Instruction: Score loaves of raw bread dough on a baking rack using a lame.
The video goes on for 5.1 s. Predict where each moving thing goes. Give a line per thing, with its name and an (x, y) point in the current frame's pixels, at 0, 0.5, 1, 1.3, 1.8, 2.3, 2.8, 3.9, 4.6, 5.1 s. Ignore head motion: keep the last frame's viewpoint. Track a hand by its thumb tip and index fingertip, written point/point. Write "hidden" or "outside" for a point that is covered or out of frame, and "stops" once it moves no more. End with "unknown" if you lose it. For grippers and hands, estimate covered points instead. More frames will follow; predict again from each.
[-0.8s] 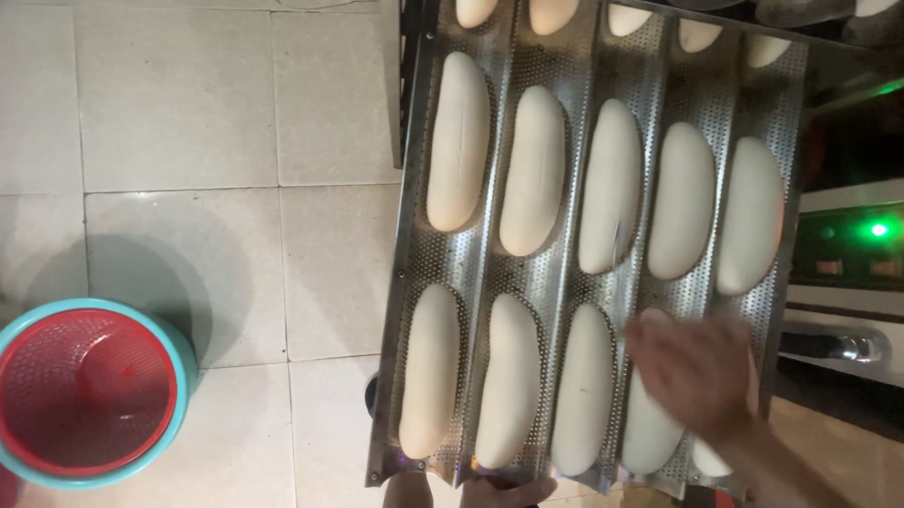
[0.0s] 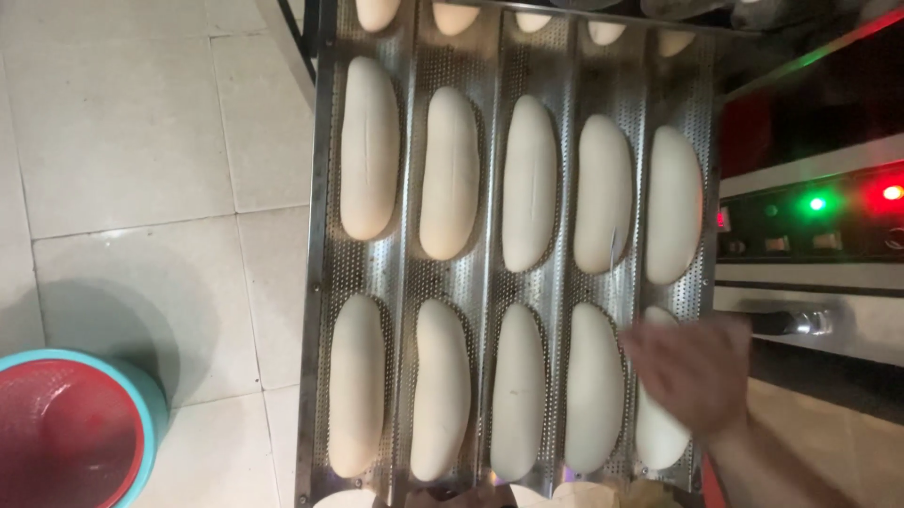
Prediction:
metal bread lame: (613, 275) (691, 169) (703, 350) (554, 274) (389, 177) (478, 297) (470, 215) (509, 333) (580, 212) (661, 243)
perforated baguette tray with dough loaves: hidden hidden (496, 238) (531, 174) (544, 188) (546, 194) (524, 202) (490, 198) (477, 200) (469, 187)
right hand: (629, 340)/(630, 334) (704, 210)/(712, 208) (723, 389)/(723, 383) (575, 327)/(587, 328) (406, 214)/(414, 219) (496, 354)/(504, 357) (481, 277)/(494, 278) (525, 392)/(521, 386) (592, 263)/(598, 263) (674, 302)/(681, 301)

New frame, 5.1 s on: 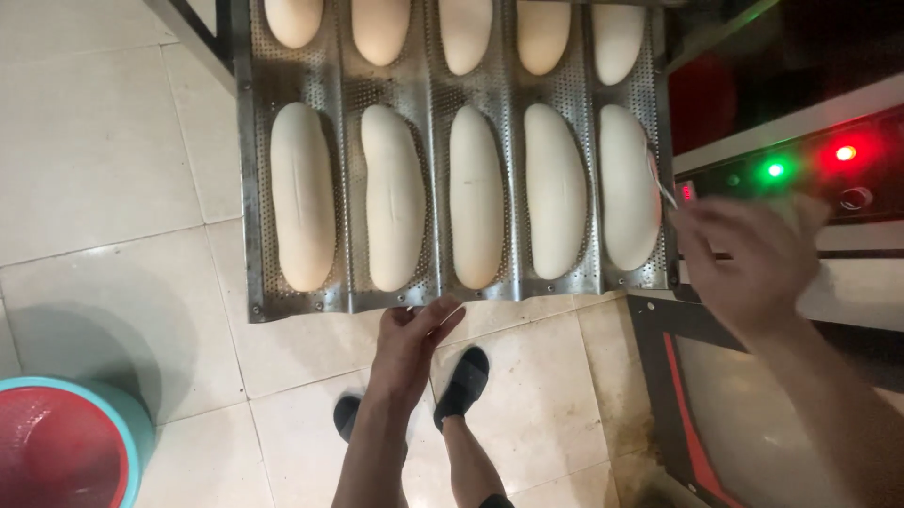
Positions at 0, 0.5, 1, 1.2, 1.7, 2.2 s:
metal bread lame: (658, 176) (653, 219) (668, 302) (649, 290) (697, 298) outside
perforated baguette tray with dough loaves: (459, 148) (458, 146) (423, 137) (400, 101) (380, 61) (380, 61)
left hand: (444, 300)/(438, 286) (438, 295)/(445, 291) (400, 228)/(407, 217) (377, 141)/(393, 141) (399, 145)/(402, 128) outside
right hand: (679, 233)/(686, 230) (675, 272)/(675, 271) (696, 342)/(707, 344) (676, 331)/(683, 329) (714, 337)/(725, 338) outside

